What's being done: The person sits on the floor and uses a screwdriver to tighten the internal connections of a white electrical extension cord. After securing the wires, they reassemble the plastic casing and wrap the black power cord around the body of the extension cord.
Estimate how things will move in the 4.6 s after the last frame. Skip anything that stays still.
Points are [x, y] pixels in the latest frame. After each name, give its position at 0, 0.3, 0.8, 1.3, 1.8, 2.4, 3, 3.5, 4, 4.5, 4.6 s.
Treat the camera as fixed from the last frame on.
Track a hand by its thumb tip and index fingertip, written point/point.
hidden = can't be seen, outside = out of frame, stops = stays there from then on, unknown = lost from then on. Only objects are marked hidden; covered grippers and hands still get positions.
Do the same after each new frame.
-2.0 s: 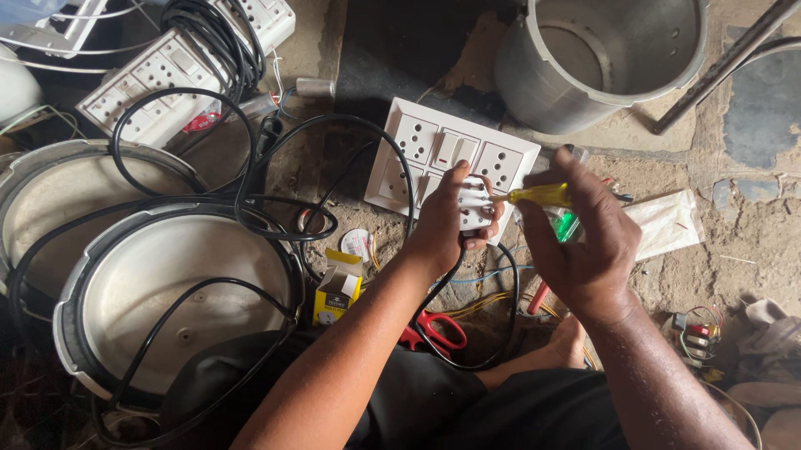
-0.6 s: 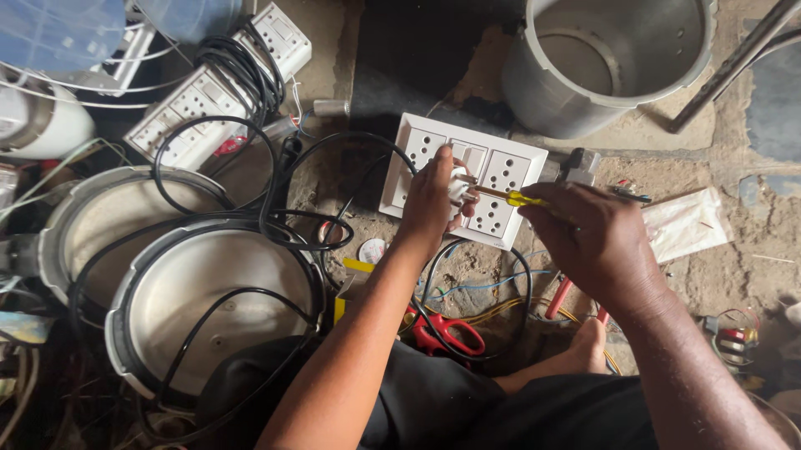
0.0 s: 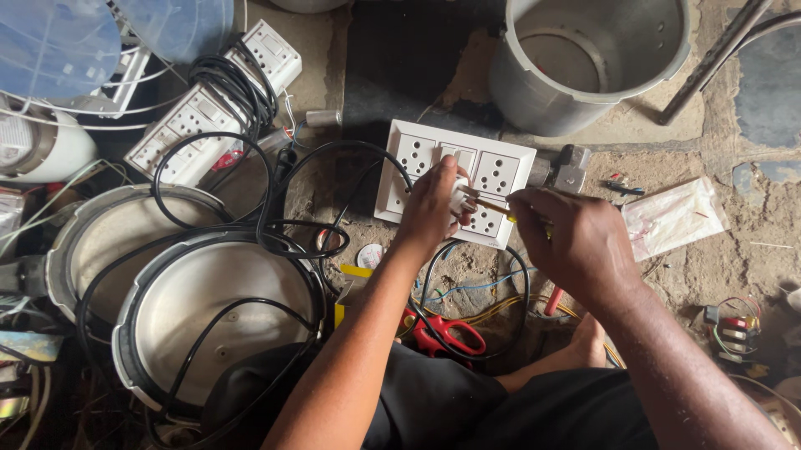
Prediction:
yellow-handled screwdriver: [508, 212] [501, 216] [504, 222] [494, 227] [492, 231] [497, 222] stops
left hand: [444, 158]/[465, 184] [448, 161]/[467, 183] [449, 167]/[465, 192] [455, 172]/[465, 194] [455, 170]/[466, 194] [454, 168]/[467, 192] [431, 162]/[467, 185] [427, 161]/[463, 182] stops
right hand: [515, 212]/[516, 200] [503, 221]/[510, 211] [496, 231]/[500, 217] [489, 225]/[491, 223] [488, 218]/[486, 227] [493, 229]/[496, 218] [497, 212]/[490, 213] [495, 215]/[487, 229] [488, 228]/[477, 212] [495, 220]/[492, 208] [491, 225]/[490, 210]

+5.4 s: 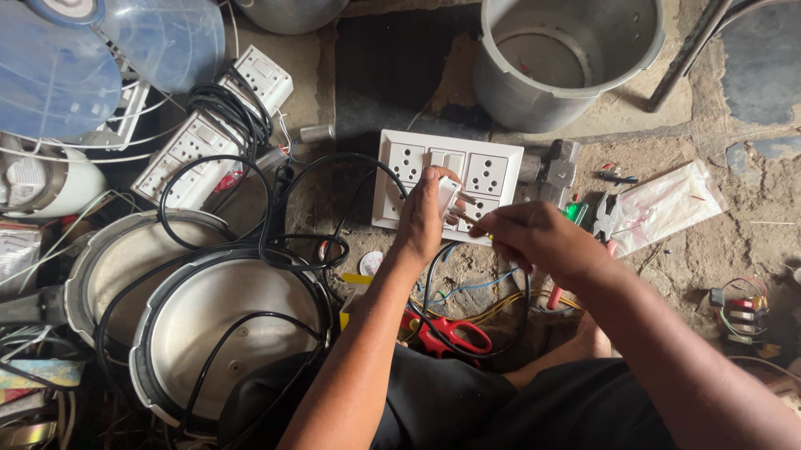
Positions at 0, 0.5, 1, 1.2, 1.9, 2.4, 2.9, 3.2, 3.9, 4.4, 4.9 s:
yellow-handled screwdriver: [483, 230] [485, 238] [484, 231] [477, 230] [476, 226] [476, 230] [489, 210] [487, 215] [477, 218] [478, 220] [488, 229]
right hand: [484, 221]/[477, 230] [478, 226]/[472, 237] [479, 226]/[483, 223] [481, 216]/[474, 230] [473, 239]/[474, 225] [476, 222]/[466, 242] [485, 220]/[481, 201] [485, 226]/[474, 203] [479, 218]/[474, 222] [477, 229]/[479, 223] [489, 216]/[470, 233]

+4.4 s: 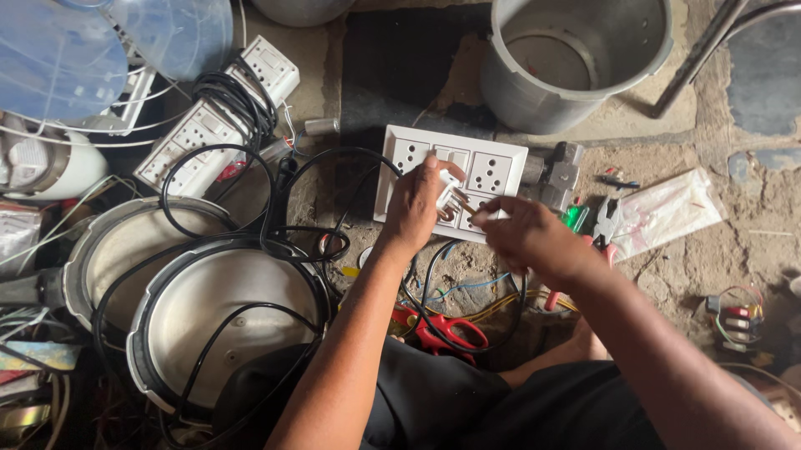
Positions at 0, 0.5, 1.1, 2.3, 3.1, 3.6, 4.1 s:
yellow-handled screwdriver: [478, 216] [488, 226] [480, 216] [508, 284] stops
white three-pin plug: [447, 191] [448, 190] [435, 187] [443, 155] [563, 170] [593, 148] [682, 109]
white extension socket box: [451, 184] [451, 184] [451, 184] [451, 184] [455, 181] [477, 167] [495, 154]
left hand: [427, 156]/[460, 179] [430, 158]/[462, 179] [413, 149]/[450, 167] [448, 167]/[421, 131] [408, 169]/[380, 144] [413, 174]/[382, 127] [376, 197]/[335, 135]
right hand: [477, 225]/[479, 219] [489, 212]/[469, 229] [480, 226]/[461, 197] [479, 226]/[488, 197] [555, 182]/[540, 189] [592, 171]/[595, 132] [666, 153]/[628, 94]

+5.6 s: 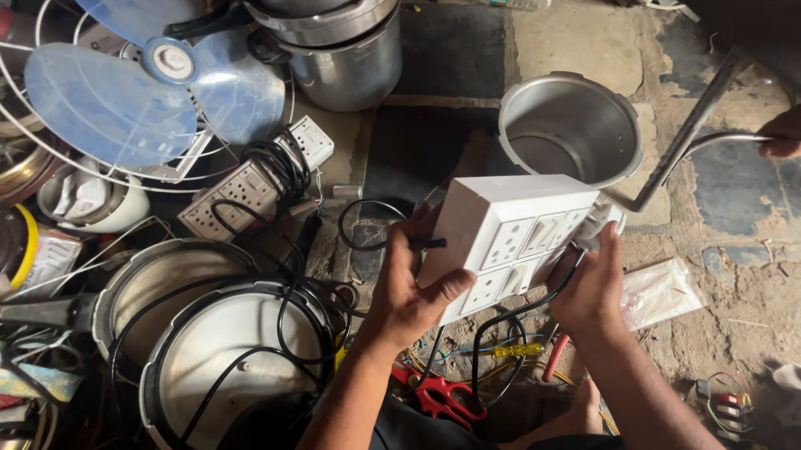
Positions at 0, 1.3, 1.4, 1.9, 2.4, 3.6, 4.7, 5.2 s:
white three-pin plug: [601, 224] [520, 233] [518, 232] [508, 230] [498, 220] [447, 213] [444, 214] [515, 203]
white extension socket box: [511, 244] [458, 243] [458, 243] [450, 240] [448, 234] [437, 228] [434, 236] [433, 227]
left hand: [465, 280]/[433, 220] [443, 249]/[397, 211] [442, 250]/[398, 209] [440, 248]/[393, 205] [437, 242]/[385, 205] [438, 247]/[387, 201] [415, 224]/[386, 202] [398, 218]/[374, 201]
right hand: [616, 226]/[559, 218] [505, 244]/[530, 222] [504, 244]/[527, 221] [484, 241]/[509, 211] [479, 231]/[499, 234] [433, 225]/[458, 195] [426, 227]/[458, 218] [516, 217]/[520, 204]

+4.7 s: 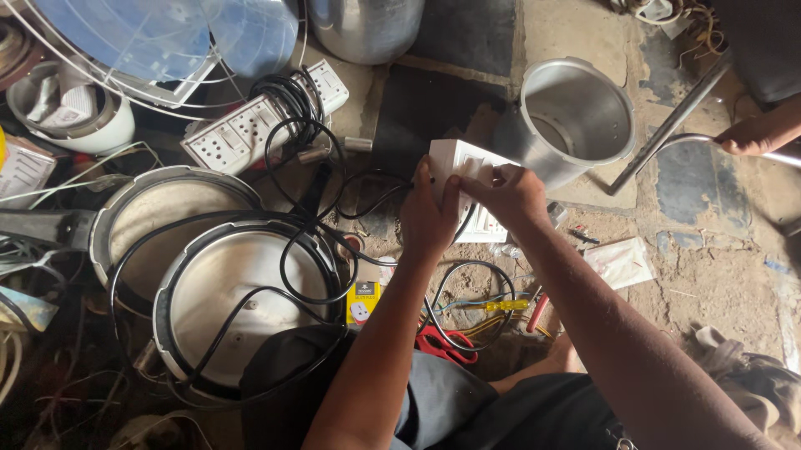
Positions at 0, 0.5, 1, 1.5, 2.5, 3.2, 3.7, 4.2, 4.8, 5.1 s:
white three-pin plug: [476, 174] [551, 170] [517, 212] [507, 211] [497, 208] [494, 208] [504, 219] [544, 223] [630, 233] [557, 268]
white extension socket box: [471, 191] [460, 186] [462, 187] [457, 188] [456, 186] [454, 186] [473, 190] [464, 184] [487, 177] [490, 186]
left hand: [454, 177]/[425, 152] [428, 173]/[403, 152] [452, 186]/[403, 151] [446, 189]/[397, 155] [444, 187]/[395, 157] [442, 186]/[392, 156] [463, 196]/[418, 153] [456, 185]/[409, 145] [445, 178]/[425, 144] [456, 180]/[431, 141]
right hand: [459, 183]/[485, 181] [554, 182]/[552, 173] [503, 223]/[526, 203] [494, 220]/[515, 205] [474, 216]/[488, 205] [478, 221]/[502, 215] [496, 227]/[508, 225] [533, 235]/[543, 218] [660, 220]/[630, 204] [571, 223]/[539, 217]

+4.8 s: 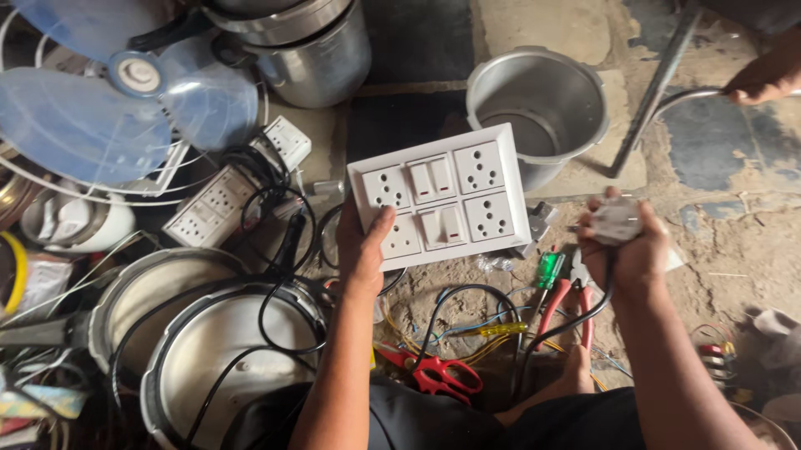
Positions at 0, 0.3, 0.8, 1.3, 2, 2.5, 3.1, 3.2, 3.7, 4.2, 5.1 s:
white three-pin plug: [616, 221] [539, 274] [508, 275] [522, 273] [537, 281] [536, 276] [537, 275] [536, 276] [546, 276] [529, 283] [591, 285]
white extension socket box: [438, 199] [448, 205] [473, 200] [470, 204] [488, 219] [488, 202] [487, 196] [494, 198] [497, 197] [472, 214] [484, 272]
left hand: [392, 210]/[374, 179] [401, 211]/[378, 175] [439, 229]/[389, 191] [424, 247]/[389, 221] [449, 198]/[433, 160] [514, 277]/[512, 227] [526, 267]/[512, 214] [516, 254]/[498, 200] [490, 223]/[462, 178] [468, 186]/[411, 152] [443, 309]/[472, 320]
right hand: [645, 203]/[609, 191] [541, 226]/[515, 223] [506, 237]/[503, 224] [532, 231]/[499, 228] [544, 238]/[518, 217] [553, 229]/[532, 210] [561, 229]/[536, 209] [562, 230]/[537, 211] [567, 230]/[530, 216] [544, 244]/[514, 219] [628, 244]/[576, 239]

